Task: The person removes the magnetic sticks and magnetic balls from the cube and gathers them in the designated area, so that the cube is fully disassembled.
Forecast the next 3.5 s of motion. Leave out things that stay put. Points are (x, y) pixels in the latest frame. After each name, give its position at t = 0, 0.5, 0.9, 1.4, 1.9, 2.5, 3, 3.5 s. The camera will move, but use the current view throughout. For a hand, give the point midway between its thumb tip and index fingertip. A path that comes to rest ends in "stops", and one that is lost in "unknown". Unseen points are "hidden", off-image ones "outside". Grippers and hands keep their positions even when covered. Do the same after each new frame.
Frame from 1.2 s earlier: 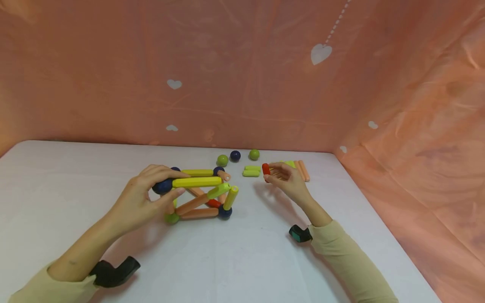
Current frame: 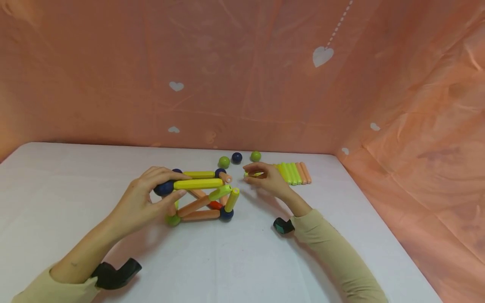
long peach magnetic stick: (226, 178) (225, 177) (230, 170) (242, 165) (270, 167) (298, 168) (312, 166) (310, 172)
right hand: (242, 174) (220, 177) (219, 176) (233, 174) (264, 175) (296, 173) (312, 170) (313, 173)

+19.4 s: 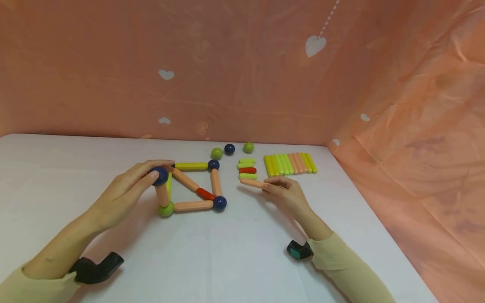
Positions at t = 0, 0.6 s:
long peach magnetic stick: (256, 183) (284, 189)
right hand: (260, 184) (286, 191)

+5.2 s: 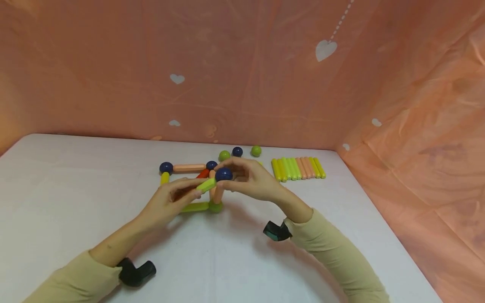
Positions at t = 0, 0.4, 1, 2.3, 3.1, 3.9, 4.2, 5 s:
dark blue magnetic ball: (224, 176) (232, 169) (245, 153) (225, 145) stops
long peach magnetic stick: (218, 194) (218, 194) (218, 194) (218, 194) (218, 194) (218, 191) (225, 188) (273, 182)
left hand: (201, 188) (202, 189) (196, 191) (168, 207) (167, 207) (168, 207) (170, 204) (174, 202)
right hand: (214, 179) (223, 166) (237, 151) (224, 144) (232, 156) (211, 204) (215, 200) (266, 189)

